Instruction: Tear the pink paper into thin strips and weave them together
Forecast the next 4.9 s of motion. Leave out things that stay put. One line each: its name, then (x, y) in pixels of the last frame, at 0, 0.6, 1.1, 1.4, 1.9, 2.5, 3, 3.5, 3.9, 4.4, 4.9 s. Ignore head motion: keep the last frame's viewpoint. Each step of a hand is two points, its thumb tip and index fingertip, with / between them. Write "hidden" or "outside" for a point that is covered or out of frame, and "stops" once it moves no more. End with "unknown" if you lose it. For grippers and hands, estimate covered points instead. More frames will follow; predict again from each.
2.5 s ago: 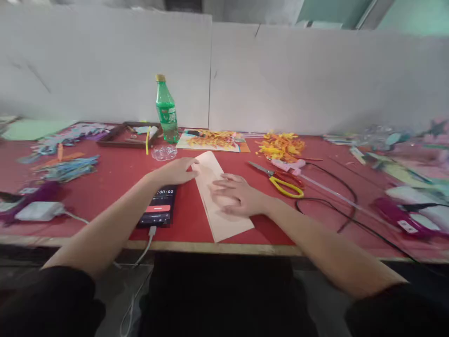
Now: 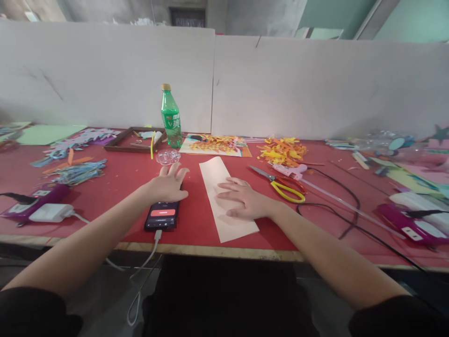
black smartphone: (163, 208) (175, 218) stops
left hand: (184, 192)/(187, 173) (209, 185)/(206, 173) (218, 198)/(215, 178) (219, 198)/(217, 180) (218, 196)/(217, 181) (218, 199)/(218, 182) (210, 179)/(206, 172) (207, 181)/(202, 170) (215, 191)/(208, 176) stops
right hand: (227, 216)/(217, 198) (226, 216)/(216, 197) (227, 214)/(216, 194) (228, 212)/(217, 193) (228, 212)/(217, 194) (228, 214)/(217, 194) (227, 215)/(217, 194) (227, 216)/(216, 196) (228, 216)/(216, 195) (228, 214)/(217, 194) (230, 200)/(221, 187)

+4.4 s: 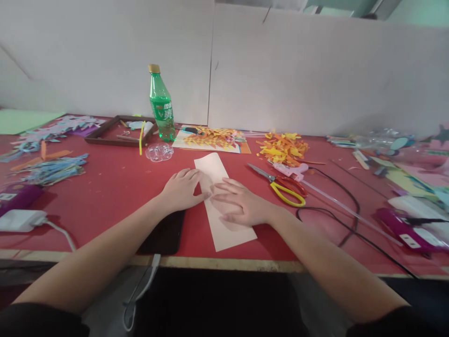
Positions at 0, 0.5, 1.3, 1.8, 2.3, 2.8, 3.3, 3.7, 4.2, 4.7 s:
folded pale pink paper: (223, 201) (223, 199) (217, 186) (221, 200) stops
left hand: (210, 193)/(204, 174) (209, 192)/(206, 176) (203, 194)/(206, 174) (206, 193)/(205, 175) (199, 181)/(200, 169) (195, 180)/(203, 171) (191, 182)/(200, 171) (206, 189)/(206, 173) (203, 184)/(203, 172) (201, 187)/(203, 172)
right hand: (224, 221)/(213, 198) (226, 206)/(218, 190) (233, 195)/(222, 179) (229, 197)/(221, 181) (226, 199)/(219, 183) stops

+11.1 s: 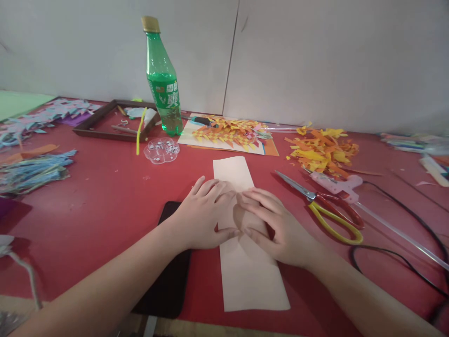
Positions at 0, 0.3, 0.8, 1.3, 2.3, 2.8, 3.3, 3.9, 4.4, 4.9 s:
right hand: (248, 228)/(239, 202) (248, 228)/(239, 203) (249, 228)/(239, 204) (251, 234)/(245, 204) (251, 196)/(248, 169) (281, 286)/(264, 232) (273, 238)/(261, 209) (248, 172)/(248, 161) (265, 186)/(264, 163) (261, 210)/(258, 193)

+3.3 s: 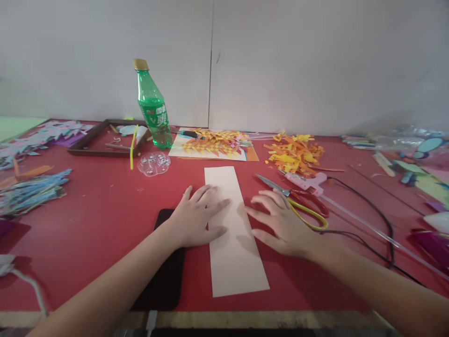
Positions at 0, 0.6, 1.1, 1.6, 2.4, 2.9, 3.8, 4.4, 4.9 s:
folded pale pink paper: (230, 228) (229, 229) (230, 228) (229, 229) (224, 234) (221, 237) (249, 245) (252, 246) (244, 238)
right hand: (254, 231)/(244, 208) (232, 177)/(232, 167) (246, 188)/(243, 168) (244, 209)/(241, 195) (274, 202)/(270, 192) (263, 202)/(260, 193) (239, 206)/(250, 175) (254, 196)/(260, 173) (254, 201)/(259, 178)

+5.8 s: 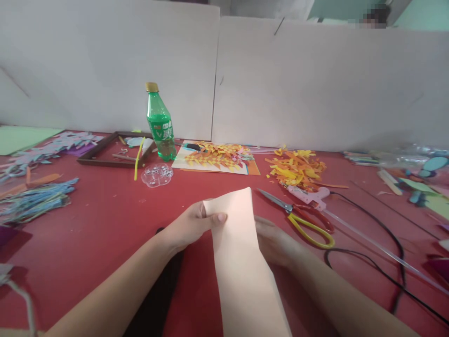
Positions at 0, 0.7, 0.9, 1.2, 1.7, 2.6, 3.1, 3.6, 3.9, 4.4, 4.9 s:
folded pale pink paper: (243, 264) (238, 258) (241, 262) (243, 260) (254, 264) (243, 273) (235, 280) (231, 283) (231, 282) (233, 274) (232, 264)
left hand: (229, 216)/(238, 209) (208, 198)/(207, 195) (219, 205)/(219, 203) (220, 202)/(218, 202) (225, 208)/(214, 189) (231, 229)/(225, 224) (233, 226)/(231, 229) (235, 229)/(233, 235) (233, 227)/(235, 231) (221, 211)/(221, 214) (197, 188)/(198, 193)
right hand: (245, 220)/(226, 219) (252, 205)/(254, 192) (251, 205)/(250, 195) (262, 217)/(236, 208) (244, 214)/(240, 208) (242, 212)/(241, 214) (236, 220)/(238, 222) (235, 225)/(239, 229) (236, 226)/(241, 229) (235, 226)/(241, 230) (238, 229)/(243, 232)

